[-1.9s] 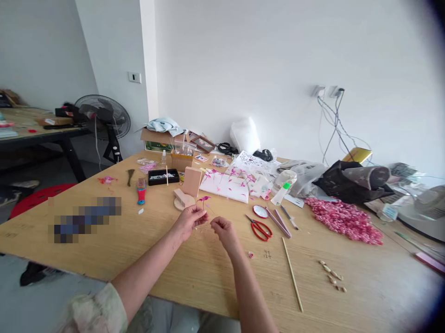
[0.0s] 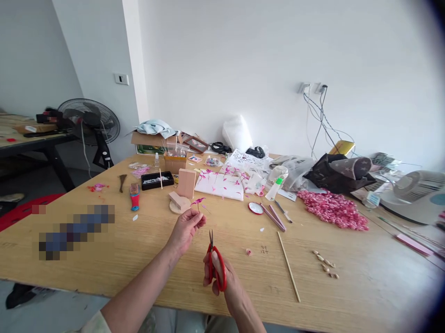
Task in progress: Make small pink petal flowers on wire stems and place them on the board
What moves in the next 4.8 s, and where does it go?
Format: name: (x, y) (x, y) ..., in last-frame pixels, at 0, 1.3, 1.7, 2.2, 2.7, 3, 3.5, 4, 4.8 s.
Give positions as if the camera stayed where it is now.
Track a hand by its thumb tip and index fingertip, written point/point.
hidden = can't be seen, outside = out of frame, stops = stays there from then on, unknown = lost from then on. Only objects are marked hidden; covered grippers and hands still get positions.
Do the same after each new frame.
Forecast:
red-handled scissors: (216, 264) (257, 231) (248, 223) (254, 230) stops
magenta petal flower on wire stem: (199, 201) (194, 208) (185, 207) (171, 185) (190, 196) (200, 201) (208, 208) (203, 202) (211, 194)
left hand: (203, 215)/(201, 219) (198, 222)/(196, 225) (186, 221)/(186, 225) (176, 196)/(175, 200) (188, 204)/(188, 208) (199, 211)/(198, 215) (207, 226)/(207, 226) (205, 214)/(202, 219) (194, 204)/(195, 208)
right hand: (214, 250)/(205, 263) (262, 234)/(262, 235) (244, 226)/(245, 228) (190, 210)/(189, 212) (184, 203)/(187, 205) (194, 207)/(197, 210) (204, 216)/(205, 220) (199, 212)/(202, 216) (206, 201)/(207, 204)

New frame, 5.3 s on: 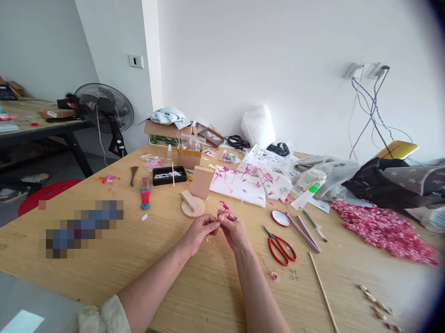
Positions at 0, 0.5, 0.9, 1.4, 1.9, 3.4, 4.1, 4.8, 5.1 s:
magenta petal flower on wire stem: (226, 209) (220, 211) (226, 215) (217, 221) (217, 222) (230, 211) (226, 212) (256, 172) (237, 181)
left hand: (220, 223)/(218, 228) (220, 225)/(216, 228) (205, 210)/(209, 213) (215, 222)/(213, 225) (212, 224)/(211, 223) (214, 215)/(217, 218) (223, 221)/(222, 225) (226, 234)/(232, 238) (225, 230)/(229, 234)
right hand: (221, 217)/(223, 223) (218, 217)/(220, 218) (225, 216)/(225, 218) (216, 220)/(215, 223) (214, 222)/(214, 224) (225, 214)/(226, 215) (222, 217)/(223, 219) (251, 178)/(254, 179) (232, 186)/(235, 188)

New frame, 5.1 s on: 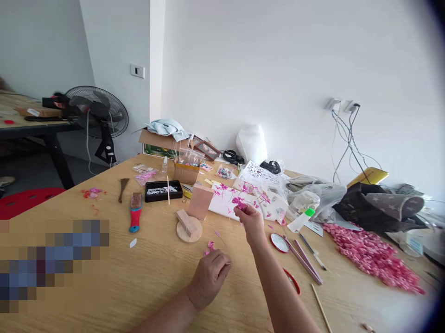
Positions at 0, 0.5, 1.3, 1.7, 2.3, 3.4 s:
magenta petal flower on wire stem: (240, 204) (242, 201) (217, 197) (216, 197) (216, 198) (218, 194)
left hand: (228, 263)/(232, 267) (225, 258)/(230, 260) (220, 265)/(224, 273) (219, 263)/(223, 272) (218, 263)/(223, 272) (219, 261)/(223, 266)
right hand: (235, 209)/(237, 212) (234, 203)/(236, 204) (216, 203)/(214, 203) (214, 203)/(213, 204) (213, 205)/(212, 205) (223, 209)/(224, 203)

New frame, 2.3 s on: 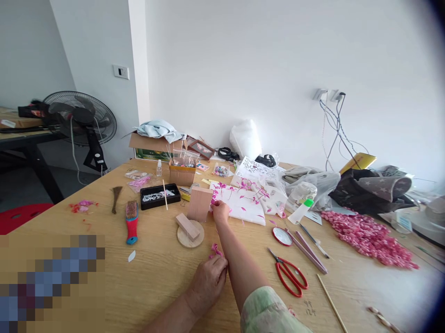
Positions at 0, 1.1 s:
right hand: (212, 206)/(211, 206) (223, 210)/(223, 203)

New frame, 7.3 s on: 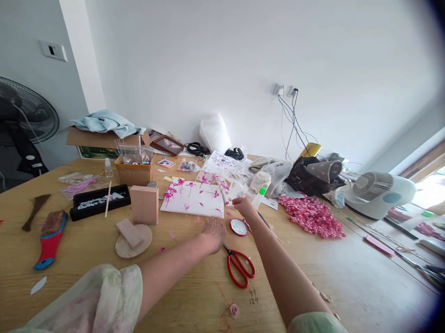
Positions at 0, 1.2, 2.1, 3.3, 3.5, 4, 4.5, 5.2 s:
light pink petal on wire: hidden hidden hidden hidden hidden (232, 198) (230, 215) (158, 285)
left hand: (215, 241)/(221, 232) (214, 232)/(218, 231) (213, 232)/(216, 230) (215, 227)/(219, 227) (215, 226)/(219, 226) (213, 227)/(218, 229) (216, 231)/(219, 230) (142, 330)/(150, 331)
right hand: (234, 205)/(232, 202) (228, 210)/(229, 214) (234, 204)/(231, 204) (223, 208)/(224, 208) (224, 207)/(225, 207) (233, 200)/(235, 201) (224, 225)/(226, 224) (151, 323)/(160, 303)

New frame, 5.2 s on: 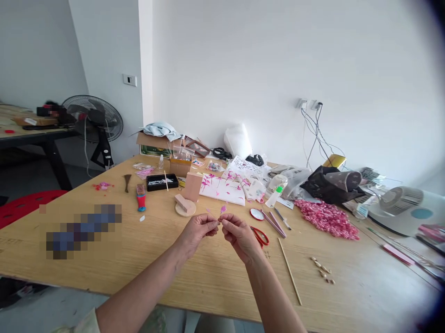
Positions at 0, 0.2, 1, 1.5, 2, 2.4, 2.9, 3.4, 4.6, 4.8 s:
light pink petal on wire: (223, 210) (216, 211) (212, 216) (203, 221) (202, 222) (202, 222) (202, 222) (197, 221) (205, 221) (213, 225)
left hand: (220, 222)/(220, 229) (214, 223)/(214, 228) (205, 220)/(208, 224) (205, 227)/(205, 229) (201, 227)/(200, 231) (202, 228)/(201, 230) (201, 229)/(200, 232) (196, 229)/(194, 232) (207, 229)/(207, 229) (212, 233)/(211, 234)
right hand: (223, 221)/(222, 220) (215, 223)/(217, 223) (207, 224)/(208, 227) (201, 228)/(200, 233) (197, 232)/(196, 238) (198, 232)/(197, 237) (196, 234)/(196, 238) (192, 237)/(191, 245) (234, 244)/(233, 247) (262, 246)/(259, 246)

